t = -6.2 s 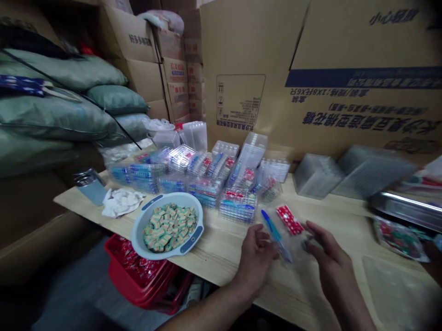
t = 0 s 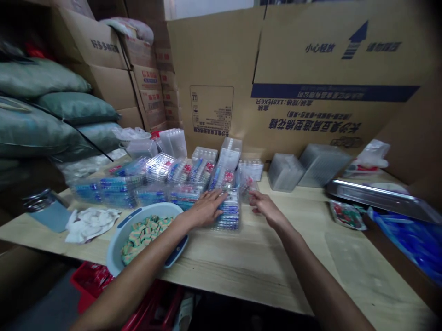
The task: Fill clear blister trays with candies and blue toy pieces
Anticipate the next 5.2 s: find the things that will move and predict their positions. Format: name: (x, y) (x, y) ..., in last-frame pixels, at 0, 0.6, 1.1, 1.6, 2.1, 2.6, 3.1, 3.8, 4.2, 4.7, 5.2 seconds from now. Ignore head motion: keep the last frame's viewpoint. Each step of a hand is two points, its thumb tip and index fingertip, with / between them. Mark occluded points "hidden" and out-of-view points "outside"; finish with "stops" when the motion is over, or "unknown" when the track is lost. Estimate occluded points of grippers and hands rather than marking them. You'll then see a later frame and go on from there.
filled blister tray with red packet: (225, 197) (225, 197) (225, 197) (225, 197) (224, 191) (222, 186) (220, 198) (220, 188) (222, 185) (225, 196) (222, 196)
clear blister lid: (227, 195) (224, 197) (221, 195) (221, 194) (225, 189) (223, 183) (221, 196) (221, 186) (223, 183) (225, 195) (223, 195)
left hand: (220, 209)/(227, 193) (228, 215)/(238, 200) (224, 213)/(234, 202) (222, 212)/(228, 197) (225, 213)/(229, 179) (222, 186)/(220, 168) (217, 235)/(227, 203) (214, 203)/(216, 173) (224, 193)/(226, 176) (223, 213)/(234, 191) (217, 215)/(231, 191)
right hand: (249, 199)/(245, 190) (231, 227)/(236, 210) (238, 200)/(236, 186) (233, 202)/(239, 186) (232, 201)/(238, 184) (244, 190)/(235, 184) (238, 194)/(225, 190) (244, 187)/(237, 183) (237, 214)/(227, 203) (238, 218)/(227, 208) (241, 220)/(240, 207)

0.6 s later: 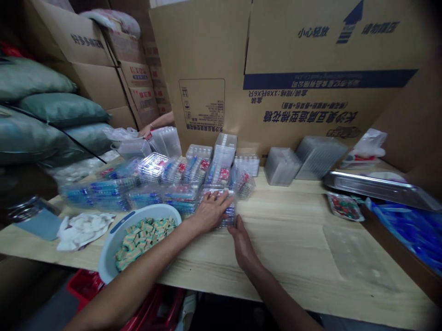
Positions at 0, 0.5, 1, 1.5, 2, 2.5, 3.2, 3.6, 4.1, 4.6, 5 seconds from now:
filled blister tray with red packet: (218, 197) (218, 197) (218, 197) (218, 190) (216, 184) (214, 197) (213, 188) (215, 184) (219, 196) stops
clear blister lid: (220, 196) (215, 194) (216, 193) (219, 188) (217, 182) (215, 195) (215, 185) (216, 182) (220, 194) stops
left hand: (224, 213)/(234, 198) (220, 212)/(230, 200) (218, 211)/(223, 196) (220, 213)/(223, 177) (215, 185)/(213, 166) (212, 237)/(221, 202) (206, 204)/(208, 172) (217, 192)/(219, 175) (218, 213)/(229, 189) (212, 215)/(226, 189) (214, 211)/(221, 189)
right hand: (228, 226)/(232, 208) (233, 198)/(231, 184) (228, 200)/(234, 183) (227, 199)/(233, 181) (239, 187)/(231, 182) (233, 191)/(221, 188) (239, 185)/(232, 180) (232, 213)/(222, 202) (234, 216)/(222, 207) (237, 218)/(235, 205) (224, 200)/(216, 192)

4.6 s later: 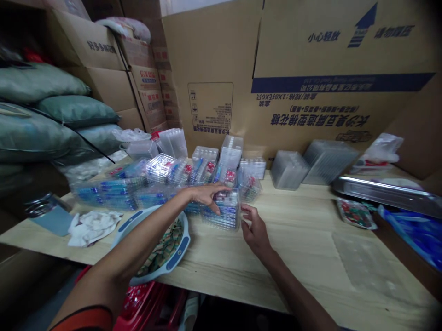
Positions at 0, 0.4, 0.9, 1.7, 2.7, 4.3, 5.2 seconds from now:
filled blister tray with red packet: (224, 198) (224, 199) (223, 198) (227, 207) (223, 214) (219, 194) (221, 197)
clear blister lid: (224, 196) (224, 197) (223, 196) (227, 205) (223, 212) (219, 192) (222, 195)
stack of filled blister trays: (222, 214) (222, 214) (222, 213) (228, 226) (226, 226) (223, 206) (223, 208)
left hand: (219, 217)/(233, 191) (220, 213)/(228, 192) (208, 200)/(203, 195) (221, 215)/(223, 198) (225, 236)/(233, 220) (222, 219)/(224, 193) (237, 219)/(234, 195)
right hand: (244, 221)/(242, 208) (230, 203)/(223, 194) (232, 208)/(224, 203) (230, 224)/(224, 202) (236, 224)/(232, 208) (237, 204)/(234, 193) (334, 258)/(358, 250)

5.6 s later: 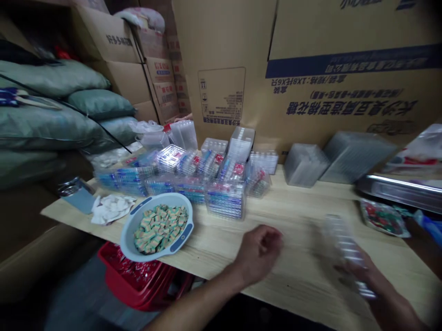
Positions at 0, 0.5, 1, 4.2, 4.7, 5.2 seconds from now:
clear blister tray: (350, 259) (303, 240) (356, 243) (351, 257) stops
clear blister tray: hidden hidden (296, 245) (275, 222) stops
left hand: (280, 238)/(279, 235) (300, 241)/(294, 242) (295, 232)/(285, 232) (364, 293)/(360, 275) (365, 294)/(362, 277) (385, 289)/(373, 265)

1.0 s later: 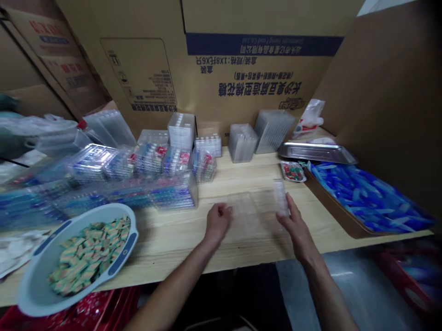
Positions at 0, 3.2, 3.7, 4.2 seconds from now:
clear blister tray: (275, 200) (278, 209) stops
clear blister tray: (238, 216) (220, 203) stops
left hand: (236, 206)/(230, 208) (286, 231)/(283, 220) (286, 232)/(284, 221) (292, 225)/(286, 211)
right hand: (278, 211)/(286, 194) (312, 173)/(316, 170) unknown

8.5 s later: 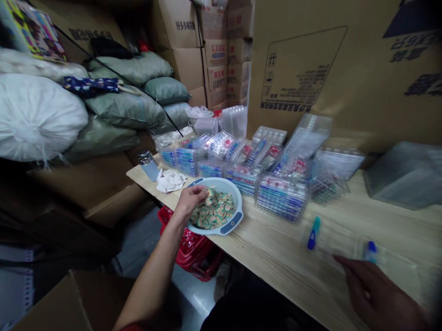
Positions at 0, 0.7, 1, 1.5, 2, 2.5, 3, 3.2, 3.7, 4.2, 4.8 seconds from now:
striped green candy: (209, 195) (381, 230) (387, 213) (377, 220) (375, 219) (360, 211) (376, 222) (377, 221) (377, 214) (393, 230) (369, 241)
striped green candy: hidden (385, 239) (387, 224) (375, 225) (376, 224) (397, 228) (388, 228) (387, 226) (384, 220) (397, 235) (407, 265)
left hand: (212, 193)/(211, 191) (393, 231)/(386, 229) (400, 218)/(390, 214) (375, 219)/(377, 212) (371, 220)/(381, 217) (365, 212)/(361, 206) (373, 223)/(384, 220) (384, 224)/(378, 217) (385, 214)/(371, 206) (407, 234)/(392, 223) (345, 252)/(357, 259)

